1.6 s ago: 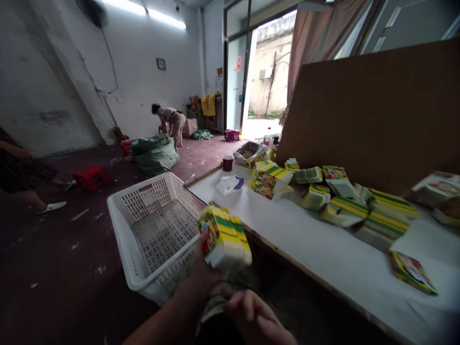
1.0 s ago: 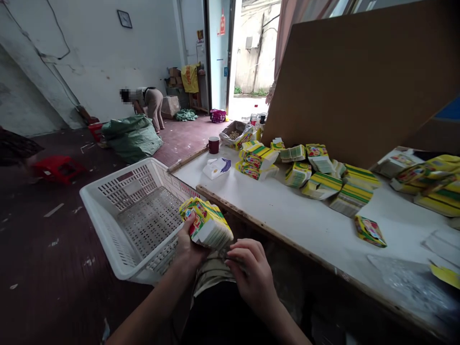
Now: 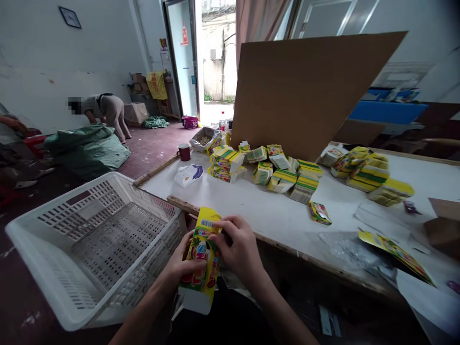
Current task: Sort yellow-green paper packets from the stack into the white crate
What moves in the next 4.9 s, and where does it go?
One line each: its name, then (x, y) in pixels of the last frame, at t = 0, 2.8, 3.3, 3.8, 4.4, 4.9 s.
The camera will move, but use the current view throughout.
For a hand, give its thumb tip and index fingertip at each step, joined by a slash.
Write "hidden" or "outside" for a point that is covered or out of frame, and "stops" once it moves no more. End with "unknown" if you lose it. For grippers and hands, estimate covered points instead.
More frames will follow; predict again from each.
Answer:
stack of flat yellow-green packets: (203, 259) hidden hidden hidden (238, 201) (234, 192)
right hand: (212, 234)/(213, 227) (295, 255)/(296, 254) (267, 267)/(268, 261) unknown

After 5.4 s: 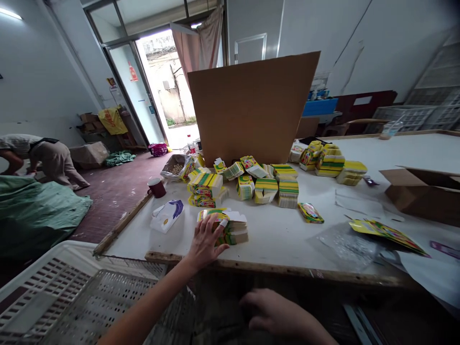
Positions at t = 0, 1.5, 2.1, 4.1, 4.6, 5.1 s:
white plastic crate: (93, 302) (93, 302) outside outside stops
yellow-green paper packet: hidden hidden hidden (192, 279) (197, 298) (212, 296)
left hand: (227, 244)/(224, 221) (213, 245)/(211, 209) outside/(138, 343) (185, 278)/(195, 263) (209, 316)/(198, 270) (209, 304)/(209, 281)

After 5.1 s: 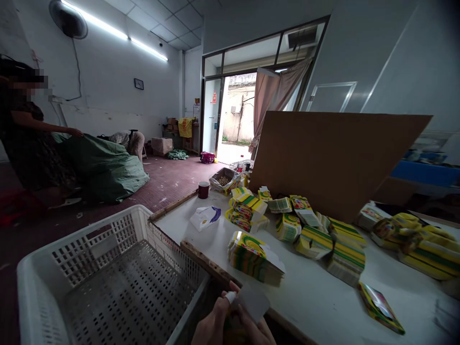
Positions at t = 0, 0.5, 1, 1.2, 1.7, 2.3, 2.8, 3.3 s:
yellow-green paper packet: (239, 312) (230, 317) (230, 316) (199, 276) (163, 283) stops
yellow-green paper packet: hidden hidden hidden hidden (246, 252) (223, 296) (224, 313) (236, 325)
left hand: (231, 320)/(234, 298) (233, 334)/(230, 302) (228, 336)/(228, 291) (200, 291)/(194, 267) (229, 319)/(222, 284) (220, 298)/(223, 294) outside/(225, 287) outside/(237, 318)

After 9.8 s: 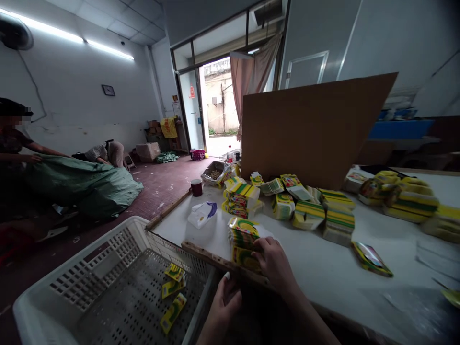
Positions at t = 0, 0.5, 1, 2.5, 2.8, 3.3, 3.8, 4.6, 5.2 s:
stack of flat yellow-green packets: (247, 240) (247, 240) (247, 240) (256, 241) stops
yellow-green paper packet: (248, 259) (251, 261) (253, 261) (245, 232) (249, 233) (255, 230) (208, 289) (219, 282) (235, 301)
left hand: (236, 293)/(227, 275) (244, 294)/(240, 287) (242, 298)/(239, 293) (242, 303)/(238, 300) (241, 304)/(240, 301) (244, 306)/(243, 304) (198, 284)/(213, 266) (215, 281)/(214, 278) (238, 325)/(228, 282)
right hand: (257, 253)/(254, 248) (267, 262)/(265, 256) (272, 266)/(272, 259) (251, 252)/(243, 224) (262, 247)/(259, 222) (266, 244)/(266, 225) (230, 309)/(222, 277) (231, 290)/(225, 287) (240, 295)/(245, 259)

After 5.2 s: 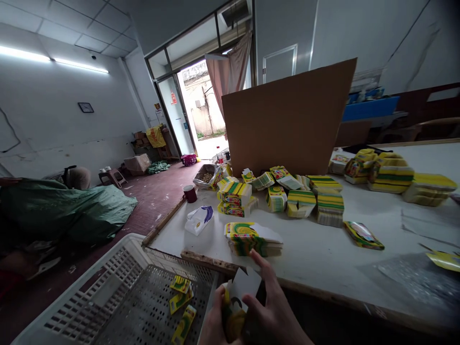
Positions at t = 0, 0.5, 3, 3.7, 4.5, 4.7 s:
yellow-green paper packet: (238, 305) (234, 313) hidden hidden hidden hidden
yellow-green paper packet: (247, 230) (247, 230) (215, 305) (226, 293) stops
left hand: (244, 329)/(230, 285) (248, 321)/(232, 289) (211, 303)/(217, 281) (223, 293)/(222, 287) (228, 297)/(227, 292) (223, 297)/(221, 290)
right hand: (241, 298)/(243, 259) (235, 318)/(224, 284) (232, 320)/(236, 293) (239, 301)/(242, 301) (236, 299)/(241, 299) (237, 300)/(239, 303)

